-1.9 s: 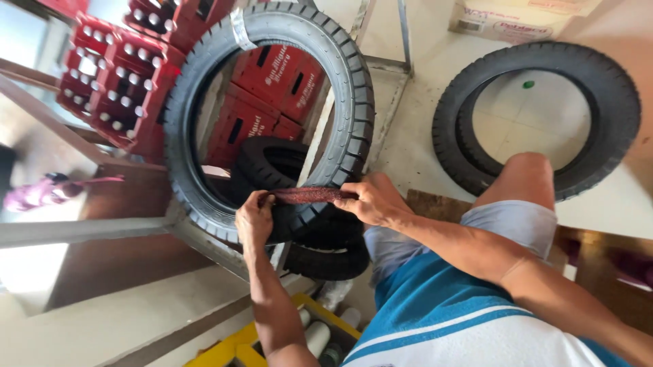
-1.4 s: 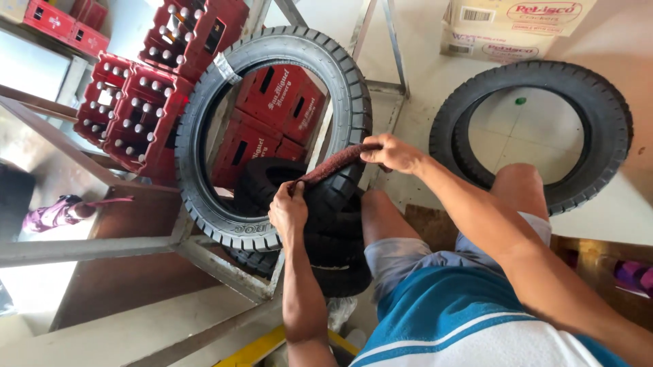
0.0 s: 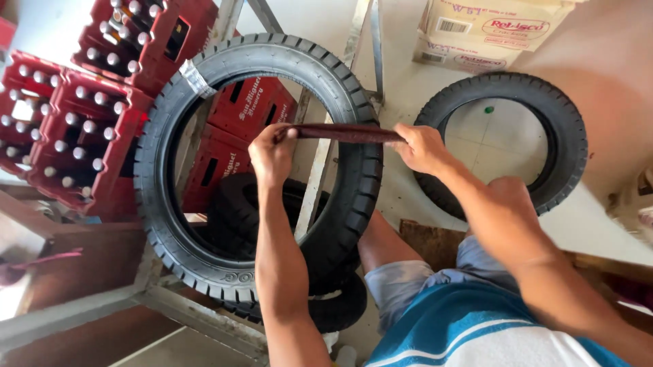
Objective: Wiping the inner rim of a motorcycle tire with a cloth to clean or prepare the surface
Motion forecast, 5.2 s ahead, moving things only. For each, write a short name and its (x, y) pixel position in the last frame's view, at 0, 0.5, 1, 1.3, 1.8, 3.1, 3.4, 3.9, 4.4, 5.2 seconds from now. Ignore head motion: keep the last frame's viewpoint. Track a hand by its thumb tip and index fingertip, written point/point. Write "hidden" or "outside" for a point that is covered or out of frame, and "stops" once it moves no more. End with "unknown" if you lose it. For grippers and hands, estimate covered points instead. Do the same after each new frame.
dark maroon cloth: (345, 133) (347, 159) (343, 160) (345, 180) (356, 172) (339, 144) (369, 151) (348, 146) (380, 181) (384, 177)
left hand: (297, 133)/(294, 128) (302, 147)/(304, 143) (312, 156)/(310, 151) (311, 166)/(309, 163) (321, 158)/(321, 152) (299, 137)/(297, 131) (339, 152)/(339, 147) (311, 139)/(307, 136) (347, 171)/(348, 165) (354, 173)/(354, 169)
right hand: (390, 147)/(393, 141) (391, 159)/(390, 154) (375, 171)/(379, 159) (373, 190)/(380, 186) (383, 180)/(385, 178) (378, 154)/(382, 149) (400, 169)/(401, 160) (385, 162)/(386, 153) (401, 194)/(404, 184) (409, 194)/(409, 186)

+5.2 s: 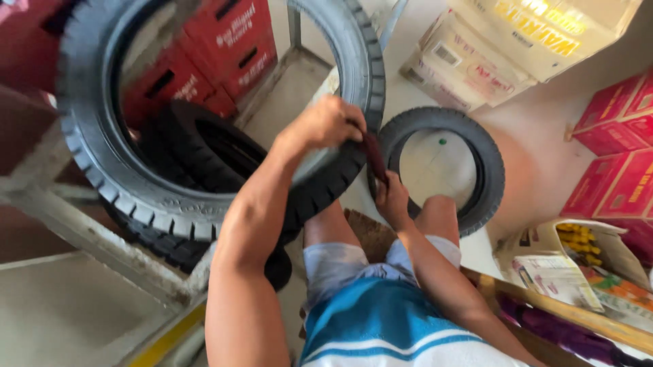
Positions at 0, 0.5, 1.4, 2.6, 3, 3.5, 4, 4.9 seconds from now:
dark maroon cloth: (373, 155) (347, 109) (347, 132) (366, 170) (333, 131) (341, 150) (344, 142) (337, 135)
left hand: (358, 135)/(360, 131) (313, 88)/(315, 83) (314, 107)/(314, 99) (343, 146)/(349, 143) (293, 87)/(298, 88) (303, 125)/(302, 118) (308, 121)/(309, 113) (293, 110)/(281, 111)
right hand: (382, 183)/(384, 175) (384, 140)/(388, 132) (376, 164)/(377, 156) (373, 197)/(376, 190) (370, 168)/(375, 167) (368, 183)/(377, 165) (369, 178)/(374, 174) (365, 173)/(370, 170)

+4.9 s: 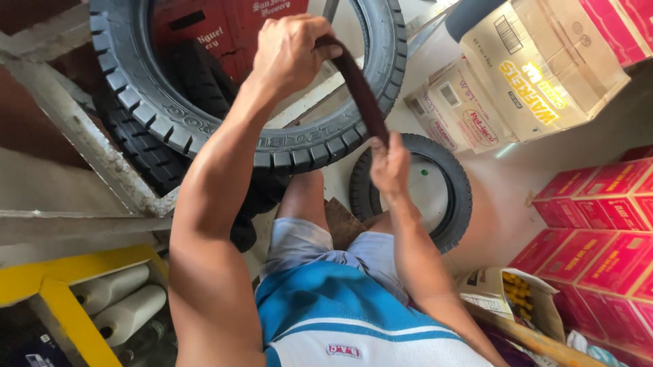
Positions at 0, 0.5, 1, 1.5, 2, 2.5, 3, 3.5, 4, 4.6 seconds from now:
dark maroon cloth: (361, 92) (271, 151) (268, 147) (310, 144) (321, 137) (372, 63) (376, 96) (357, 45) (376, 84) (367, 50)
left hand: (335, 50)/(325, 47) (234, 120)/(226, 115) (235, 120)/(225, 114) (273, 130)/(262, 134) (289, 115)/(283, 110) (348, 31)/(346, 24) (366, 78)/(361, 73) (327, 20)/(320, 17) (358, 63)/(356, 62) (339, 18)/(334, 6)
right hand: (372, 139)/(375, 141) (293, 178)/(290, 180) (293, 172)/(295, 179) (328, 153)/(333, 147) (343, 161)/(340, 159) (387, 98)/(390, 94) (375, 124)/(371, 128) (388, 76)/(392, 74) (382, 114)/(384, 108) (393, 91)/(395, 73)

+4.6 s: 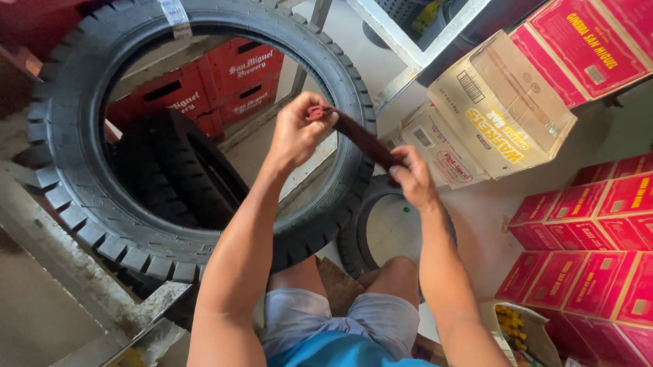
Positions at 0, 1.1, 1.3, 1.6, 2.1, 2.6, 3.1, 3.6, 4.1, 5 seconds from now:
dark maroon cloth: (362, 140) (360, 156) (363, 160) (362, 165) (363, 166) (361, 174) (369, 140) (376, 160) (367, 150) (363, 146)
left hand: (337, 119)/(331, 109) (340, 140)/(335, 131) (341, 139)/(339, 133) (338, 137)/(335, 134) (343, 145)/(338, 143) (346, 156)/(336, 161) (354, 139)/(344, 135) (362, 159)/(358, 154) (350, 140)/(344, 138) (336, 116)/(334, 118)
right hand: (388, 171)/(389, 154) (381, 166)/(383, 166) (386, 170)/(385, 173) (378, 167)/(375, 174) (380, 166)/(374, 174) (380, 177)/(380, 192) (386, 151)/(392, 149) (383, 173)/(382, 175) (383, 163)/(382, 165) (383, 174)/(385, 172)

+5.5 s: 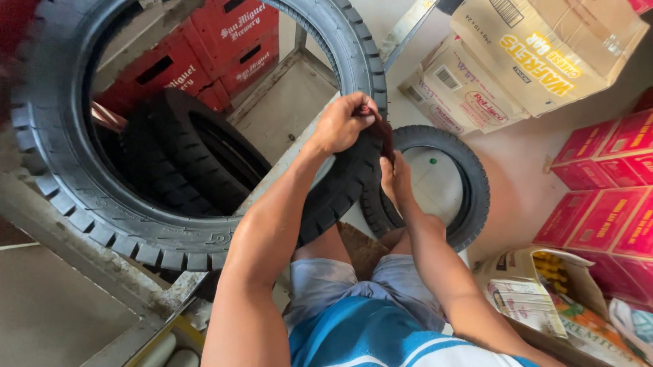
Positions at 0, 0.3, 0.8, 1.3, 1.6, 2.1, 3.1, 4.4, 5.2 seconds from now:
dark maroon cloth: (383, 131) (356, 104) (364, 135) (381, 144) (349, 115) (370, 144) (377, 169) (383, 149) (348, 105)
left hand: (370, 116)/(374, 115) (321, 73)/(322, 68) (335, 102)/(338, 100) (368, 119)/(369, 110) (312, 73)/(310, 63) (344, 124)/(349, 120) (373, 147)/(375, 137) (369, 129)/(374, 121) (305, 77)/(302, 73)
right hand: (383, 158)/(384, 157) (390, 141)/(393, 139) (385, 165)/(385, 160) (386, 176)/(389, 177) (387, 148)/(390, 147) (385, 175)/(385, 169) (378, 199)/(382, 196) (384, 177)/(388, 175) (388, 129)/(391, 128)

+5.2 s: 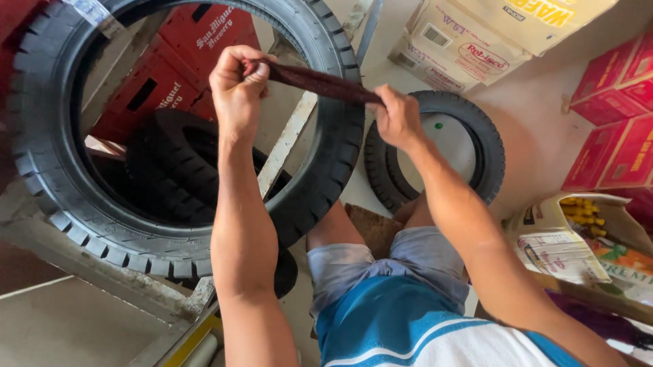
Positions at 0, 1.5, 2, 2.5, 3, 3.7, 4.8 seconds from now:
dark maroon cloth: (321, 85) (345, 83) (362, 103) (379, 134) (386, 135) (368, 149) (360, 140)
left hand: (268, 65)/(261, 62) (303, 69)/(298, 60) (329, 92)/(331, 85) (363, 104)/(363, 94) (364, 103)/(359, 97) (352, 131)/(340, 125) (330, 129)/(321, 124)
right hand: (371, 101)/(374, 100) (373, 102)/(375, 102) (378, 138)/(380, 137) (401, 172)/(403, 167) (393, 157)/(391, 159) (378, 172)/(381, 166) (378, 170)/(382, 163)

